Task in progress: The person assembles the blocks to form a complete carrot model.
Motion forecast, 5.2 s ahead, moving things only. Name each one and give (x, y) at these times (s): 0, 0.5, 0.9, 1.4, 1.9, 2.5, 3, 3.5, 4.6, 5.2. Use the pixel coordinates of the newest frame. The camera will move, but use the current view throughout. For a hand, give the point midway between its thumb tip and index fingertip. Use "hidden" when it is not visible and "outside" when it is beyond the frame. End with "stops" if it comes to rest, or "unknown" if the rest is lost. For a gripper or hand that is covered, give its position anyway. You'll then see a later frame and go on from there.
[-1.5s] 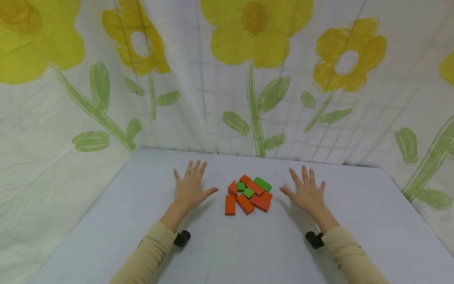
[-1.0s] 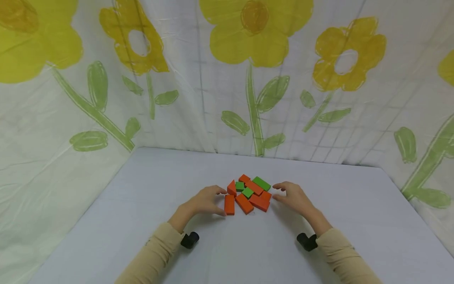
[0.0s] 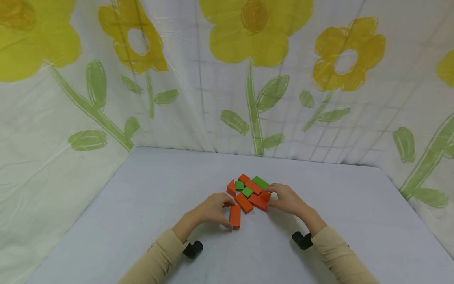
orange rectangular block: (235, 217) (237, 223) stops
orange rectangular block: (258, 202) (259, 204) (259, 204) (264, 207) (262, 217) (256, 224) (250, 225) stops
orange rectangular block: (244, 203) (244, 203) (244, 203) (244, 203) (244, 203) (244, 203) (244, 203) (244, 203) (259, 199) (264, 223)
left hand: (232, 217) (234, 224) (235, 225) (236, 226) (236, 225) (237, 218) stops
right hand: (263, 199) (254, 204) (255, 204) (259, 207) (257, 219) (250, 225) (245, 226) (248, 210) (255, 200) (262, 226)

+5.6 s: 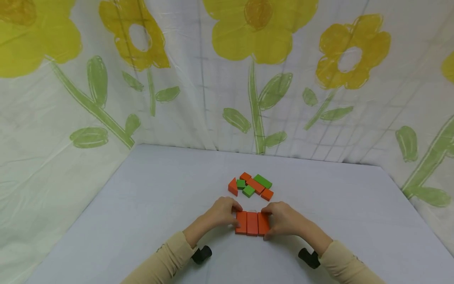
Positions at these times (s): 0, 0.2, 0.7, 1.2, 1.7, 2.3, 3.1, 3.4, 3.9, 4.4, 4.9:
orange square block: (267, 194) (267, 194) (267, 194) (269, 195) (253, 232) (249, 242) (245, 241) stops
orange square block: (245, 177) (245, 177) (245, 177) (245, 177) (245, 177) (245, 177) (245, 177) (245, 177) (245, 179) (248, 173) (260, 189)
right hand: (260, 226) (259, 226) (269, 196) (268, 198) (253, 234) (247, 246) (244, 239) (251, 189) (244, 176) (248, 174) (259, 191)

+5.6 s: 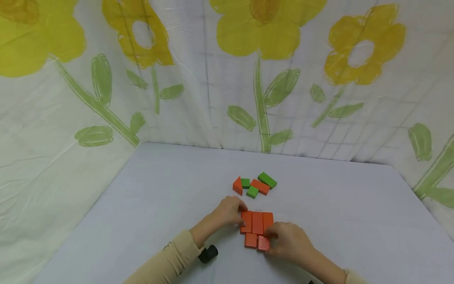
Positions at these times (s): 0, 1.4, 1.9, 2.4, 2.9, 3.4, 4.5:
orange rectangular block: (260, 187) (260, 186) (266, 188) (271, 213) (259, 259) (256, 259) (256, 255)
right hand: (262, 246) (263, 193) (268, 194) (274, 218) (262, 263) (258, 263) (258, 258)

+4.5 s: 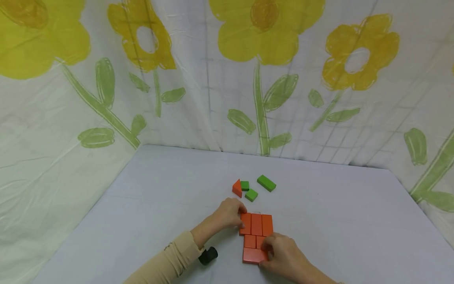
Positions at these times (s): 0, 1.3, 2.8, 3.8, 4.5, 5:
orange triangular block: (237, 188) (239, 189) (258, 271) (255, 269) stops
right hand: (257, 259) (241, 193) (259, 272) (253, 270) (268, 194) (268, 187)

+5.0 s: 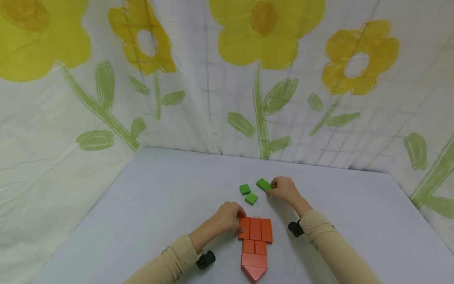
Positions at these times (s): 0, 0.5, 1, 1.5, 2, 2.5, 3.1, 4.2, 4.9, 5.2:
green rectangular block: (265, 185) (264, 194) (257, 211) stops
right hand: (268, 190) (267, 197) (260, 212) (256, 210) (255, 198) (247, 200) (244, 200) (246, 201) (245, 188) (247, 188)

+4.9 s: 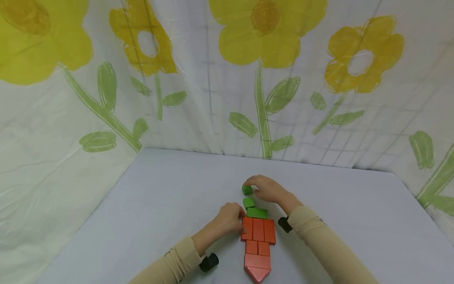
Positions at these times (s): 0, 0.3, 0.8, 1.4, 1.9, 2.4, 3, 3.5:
green square block: (247, 190) (251, 191) (257, 195) (265, 204) stops
right hand: (247, 188) (250, 189) (254, 195) (264, 204) stops

